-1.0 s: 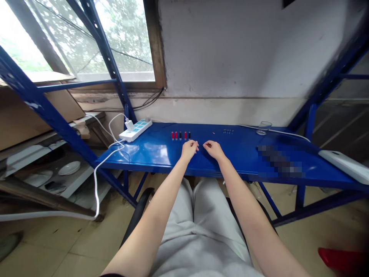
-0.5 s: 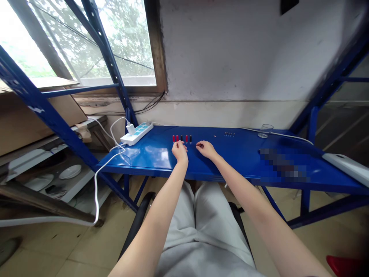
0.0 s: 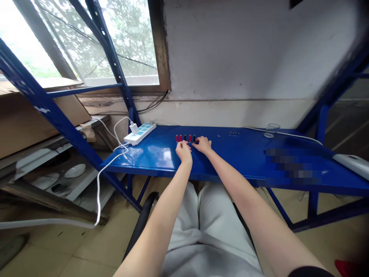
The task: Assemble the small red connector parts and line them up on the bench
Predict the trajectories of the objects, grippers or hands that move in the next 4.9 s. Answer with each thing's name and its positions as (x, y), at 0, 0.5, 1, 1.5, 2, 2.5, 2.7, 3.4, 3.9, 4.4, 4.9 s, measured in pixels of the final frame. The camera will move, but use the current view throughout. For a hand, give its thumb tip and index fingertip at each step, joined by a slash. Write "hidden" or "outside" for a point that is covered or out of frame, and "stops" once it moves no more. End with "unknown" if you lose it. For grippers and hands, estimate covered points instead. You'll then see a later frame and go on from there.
black-sleeved connector: (194, 138) (195, 139) (200, 143) (204, 142) (207, 143) (207, 144) (206, 144) (205, 143) (205, 143) (201, 143) (200, 144)
left hand: (184, 141)/(188, 144) (184, 141)/(188, 144) (198, 141)/(197, 142) (201, 142)/(200, 142) (205, 144)/(204, 142) (204, 143)/(204, 145) (202, 142)/(203, 147) (201, 140)/(202, 147) (202, 140)/(202, 144) stops
right hand: (193, 144)/(195, 143) (194, 142)/(195, 142) (202, 144)/(201, 144) (214, 139)/(209, 142) (213, 137)/(213, 147) (212, 137)/(213, 147) (212, 137)/(212, 148) (211, 137)/(211, 148) (213, 137)/(213, 147) (214, 136)/(211, 144) (202, 145)/(203, 148)

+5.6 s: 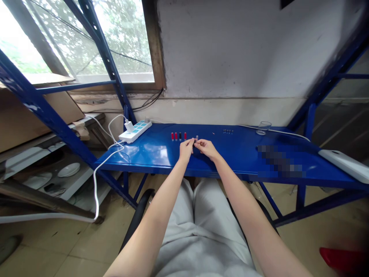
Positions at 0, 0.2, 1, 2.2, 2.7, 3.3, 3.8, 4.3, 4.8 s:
black-sleeved connector: (195, 141) (195, 141) (209, 134) (211, 136) (210, 136) (210, 136) (210, 136) (210, 136) hidden
red-sleeved connector: (185, 135) (185, 135) (185, 135) (185, 135) (185, 135) (185, 135) (185, 136) (186, 135) (195, 133)
left hand: (194, 139)/(197, 140) (194, 139)/(197, 141) (193, 141)/(196, 141) (196, 143)/(197, 142) (185, 139)/(186, 138) (175, 141)/(177, 140) (175, 141)/(178, 140) (176, 141)/(178, 141) (184, 136)/(187, 138)
right hand: (194, 144)/(196, 146) (194, 144)/(196, 146) (208, 136)/(210, 137) (213, 139)/(213, 139) (212, 141)/(214, 138) (188, 142)/(189, 137) (184, 141)/(185, 138) (185, 139)/(185, 139) (198, 134)/(194, 130)

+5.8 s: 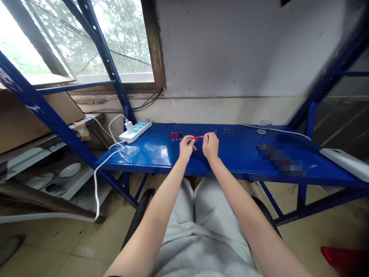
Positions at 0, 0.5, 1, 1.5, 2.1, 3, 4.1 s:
right hand: (206, 136)/(204, 137) (207, 135)/(206, 141) (206, 135)/(206, 141) (207, 135)/(206, 141) (207, 135)/(206, 141) (212, 133)/(209, 141) (193, 144)/(194, 146)

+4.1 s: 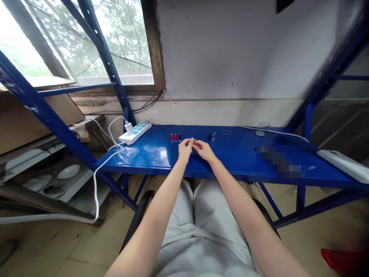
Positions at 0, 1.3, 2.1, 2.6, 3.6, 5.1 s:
red-sleeved connector: (194, 142) (212, 139) stops
right hand: (192, 146)/(193, 147) (211, 141)/(212, 142) (209, 140)/(210, 142) (209, 140)/(210, 141) (213, 142)/(215, 143) (201, 142)/(201, 141)

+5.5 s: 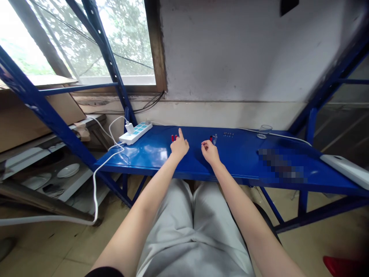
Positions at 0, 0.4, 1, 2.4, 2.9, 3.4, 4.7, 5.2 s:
black-sleeved connector: (182, 139) (185, 140) (188, 141) (196, 143) (196, 143) (196, 143) (193, 145) (197, 143)
left hand: (186, 141)/(180, 130) (186, 139)/(180, 132) (188, 139)/(189, 139) (194, 141)/(195, 143) (194, 141)/(195, 143) (192, 141)/(194, 143) (189, 140)/(190, 148) (194, 142)/(195, 143)

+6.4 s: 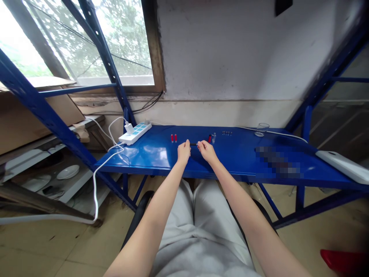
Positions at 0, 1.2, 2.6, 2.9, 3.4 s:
black-sleeved connector: (193, 144) (195, 142) (195, 143) (196, 143) (207, 142)
right hand: (198, 142)/(199, 148) (199, 142)/(200, 145) (195, 146)/(196, 147) (195, 146)/(195, 147) (205, 145)/(207, 146)

